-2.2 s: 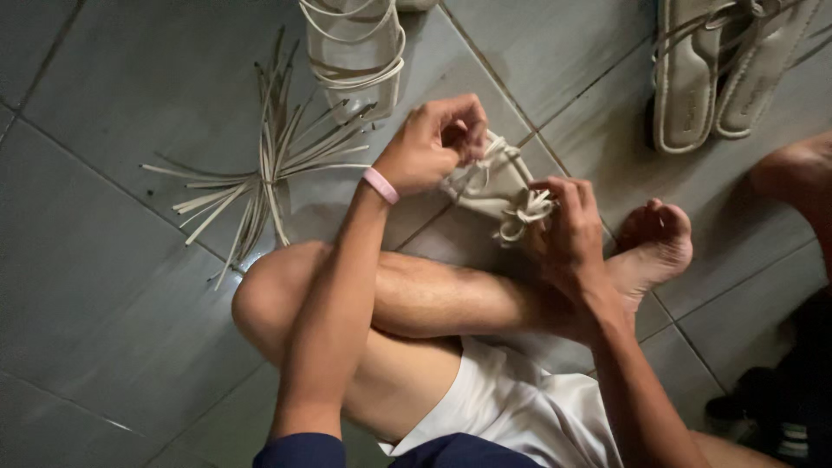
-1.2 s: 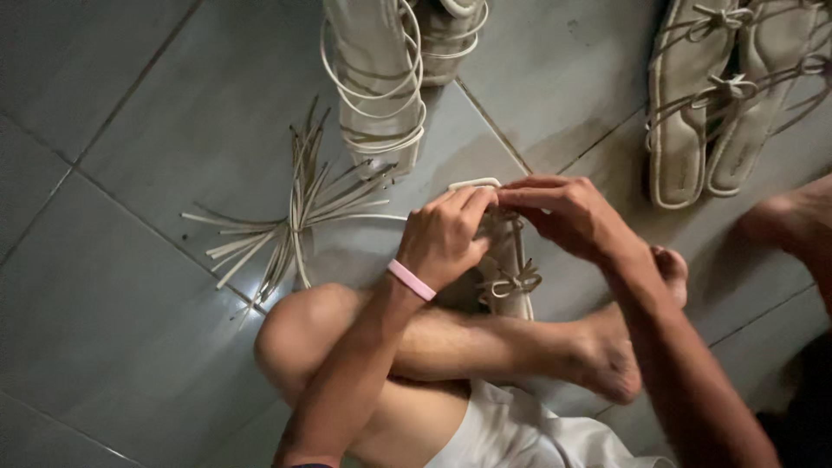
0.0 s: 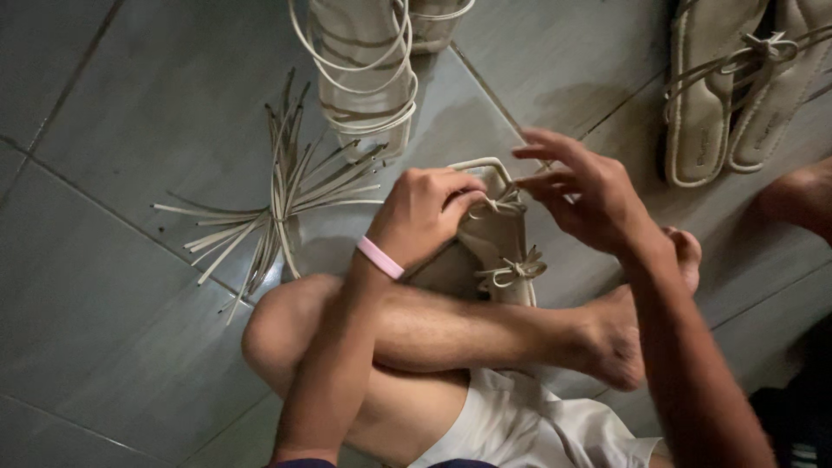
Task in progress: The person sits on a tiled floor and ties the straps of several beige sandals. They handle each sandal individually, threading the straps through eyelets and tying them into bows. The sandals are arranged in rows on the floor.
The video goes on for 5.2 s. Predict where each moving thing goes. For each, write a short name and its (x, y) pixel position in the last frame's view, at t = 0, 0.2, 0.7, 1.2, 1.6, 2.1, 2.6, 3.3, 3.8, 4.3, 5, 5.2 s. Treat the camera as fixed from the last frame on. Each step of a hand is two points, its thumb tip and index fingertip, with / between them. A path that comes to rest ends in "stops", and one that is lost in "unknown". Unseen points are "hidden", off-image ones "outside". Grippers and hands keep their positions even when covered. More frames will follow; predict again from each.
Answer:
beige sandal with two bows: (502, 244) (498, 246) (497, 243) (492, 240) (496, 231) (500, 227) (502, 233) (497, 232) (489, 235) (498, 234) (489, 237) (488, 236)
left hand: (483, 205)/(485, 188) (478, 200)/(487, 186) (478, 194)/(478, 186) (473, 188)/(474, 180) (468, 201)/(471, 173) (484, 207)/(493, 173) (479, 191)/(481, 180) (471, 183)/(466, 180) (473, 194)/(472, 183) (465, 173)/(462, 173) stops
right hand: (539, 190)/(528, 143) (525, 204)/(523, 179) (488, 208)/(496, 193) (495, 207)/(493, 190) (529, 175)/(523, 151) (513, 172)/(509, 164) (506, 182)/(496, 162) (492, 202)/(493, 195) (490, 203)/(487, 184) (478, 187)/(479, 179) (472, 191)/(469, 178) (475, 192)/(472, 186)

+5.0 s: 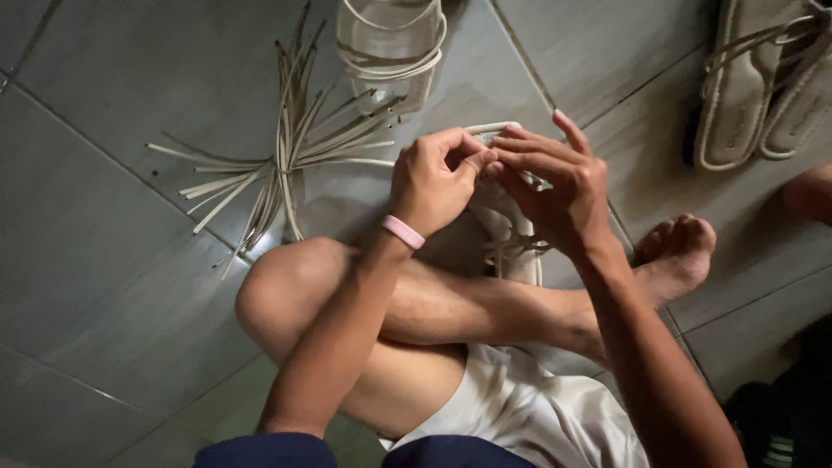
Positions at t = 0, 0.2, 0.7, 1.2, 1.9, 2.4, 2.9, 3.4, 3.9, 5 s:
left hand: (494, 154)/(484, 157) (489, 150)/(482, 153) (475, 148)/(474, 145) (498, 180)/(500, 156) (494, 174)/(489, 163) (490, 173)/(495, 157) (486, 148)/(486, 145) (486, 157)/(482, 135) (493, 185)/(485, 154) (497, 171)/(513, 146)
right hand: (495, 169)/(494, 155) (498, 172)/(496, 165) (559, 175)/(558, 165) (511, 180)/(512, 170) (524, 168)/(510, 166) (523, 178)/(528, 151) (500, 167)/(500, 159) (531, 183)/(537, 150) (535, 159)/(521, 145) (529, 168)/(525, 150)

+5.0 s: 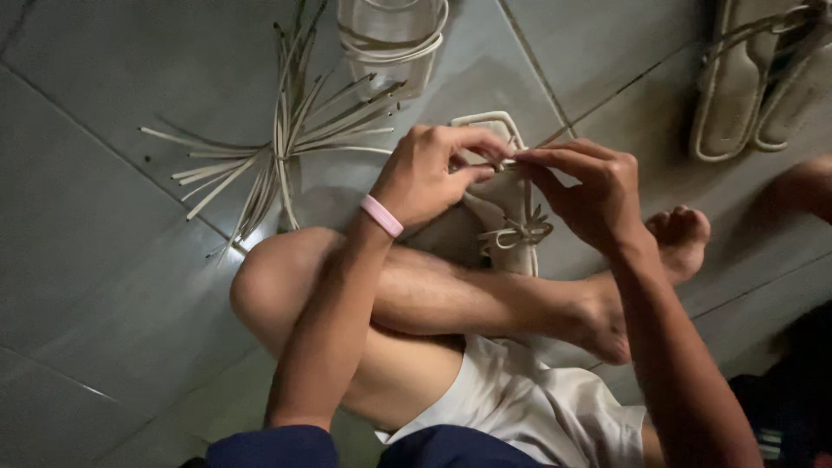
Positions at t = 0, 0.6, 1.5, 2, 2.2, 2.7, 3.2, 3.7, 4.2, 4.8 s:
beige sandal with two bows: (504, 207) (506, 208) (500, 212) (496, 211) (505, 208) (504, 227) (509, 236) (506, 243) (508, 228) (509, 226)
left hand: (494, 171)/(510, 146) (503, 174)/(502, 154) (483, 185)/(483, 174) (475, 187)/(470, 188) (486, 187)/(479, 186) (499, 184)/(481, 145) (502, 185)/(478, 147) (492, 218)/(478, 204) (494, 198)/(486, 198) (494, 204)/(482, 204)
right hand: (525, 169)/(522, 150) (515, 164)/(519, 149) (511, 179)/(516, 147) (509, 170)/(504, 148) (518, 164)/(512, 141) (523, 176)/(517, 160) (522, 173)/(513, 154) (526, 207)/(531, 171) (523, 187)/(523, 168) (524, 183)/(523, 163)

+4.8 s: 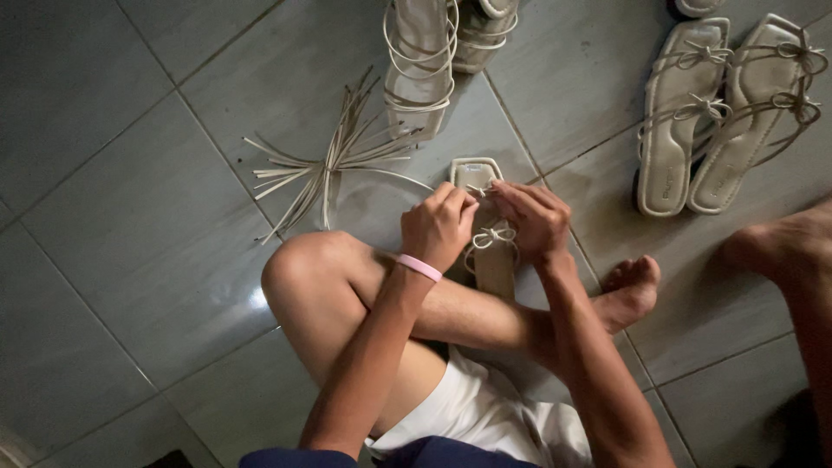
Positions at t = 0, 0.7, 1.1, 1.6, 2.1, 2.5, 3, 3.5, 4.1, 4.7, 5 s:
left hand: (476, 207)/(467, 207) (495, 201)/(503, 180) (493, 199)/(501, 178) (480, 175)/(486, 162) (475, 208)/(474, 188) (473, 207)/(477, 186) (477, 203)/(477, 186) (475, 200)/(473, 178) (482, 174)/(479, 171) (486, 180)/(484, 176) (487, 181)/(484, 176)
right hand: (500, 200)/(498, 181) (505, 190)/(509, 181) (508, 190)/(513, 184) (534, 185)/(527, 173) (507, 192)/(514, 187) (525, 206)/(515, 187) (515, 200)/(511, 185) (517, 201)/(512, 186) (494, 193)/(496, 181) (518, 179)/(515, 169) (499, 183)/(511, 160)

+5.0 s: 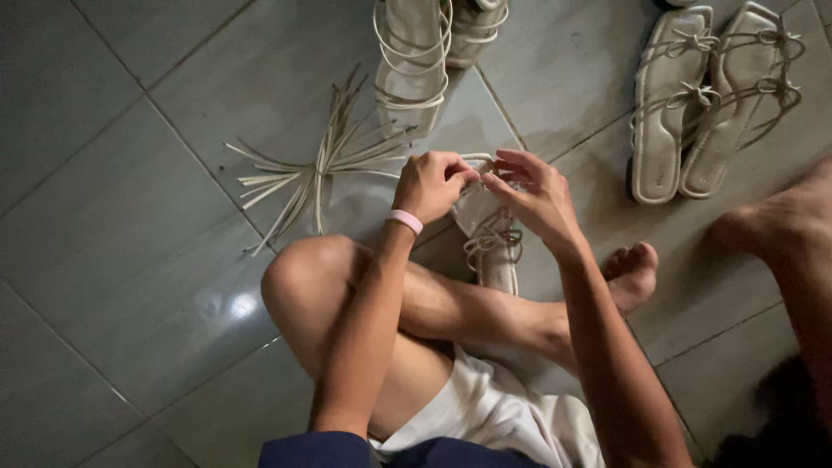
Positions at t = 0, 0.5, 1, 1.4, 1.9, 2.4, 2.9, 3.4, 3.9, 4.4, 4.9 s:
beige sandal with two bows: (490, 230) (489, 228) (489, 223) (489, 225) (492, 225) (491, 229) (499, 251) (489, 253) (484, 255) (563, 320) (612, 309)
left hand: (473, 175)/(469, 170) (474, 169)/(465, 172) (471, 162)/(462, 166) (475, 164)/(466, 169) (478, 160)/(466, 165) (465, 138)/(461, 137) (512, 207)/(506, 195) (491, 183)/(481, 200) (229, 353)/(244, 326) (166, 357)/(162, 334) (286, 195)/(282, 173)
right hand: (486, 177)/(497, 152) (481, 177)/(490, 191) (481, 177)/(491, 188) (493, 179)/(485, 181) (481, 182)/(483, 183) (557, 212)/(546, 197) (482, 299)/(541, 247) (476, 318)/(535, 265) (467, 309)/(537, 275) (511, 354)/(624, 352) (551, 350)/(664, 305)

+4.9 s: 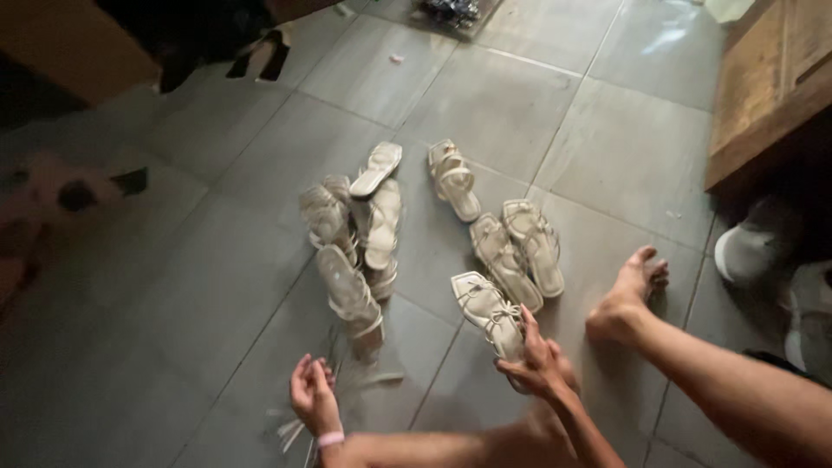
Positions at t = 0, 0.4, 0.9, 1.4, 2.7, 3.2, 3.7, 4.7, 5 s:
beige sandal with two bows: (491, 316) (512, 235) (476, 140) stops
beige strappy sandal without bows: (348, 296) (344, 293) (354, 273) (361, 269) (428, 293) (418, 289) (422, 292) (436, 286) (437, 286)
bundle of beige cords: (341, 390) (341, 390) (341, 390) (341, 390) (325, 356) (331, 284) stops
single beige cord: hidden hidden hidden hidden (324, 316) (327, 286) (377, 285) (467, 308) (458, 310)
left hand: (315, 364)/(308, 356) (336, 301)/(318, 301) (356, 277)/(330, 274) (365, 273)/(334, 269) (328, 325)/(314, 316) (322, 272)/(325, 268) (421, 282)/(421, 271) (432, 290)/(433, 284) (435, 289)/(436, 290)
right hand: (497, 364)/(524, 303) (534, 289)/(565, 241) (524, 169)/(554, 149) (519, 286)/(530, 257) (586, 233)/(600, 241) (571, 230)/(583, 239) (566, 230)/(576, 236) (467, 305)/(460, 307) (448, 295)/(443, 298)

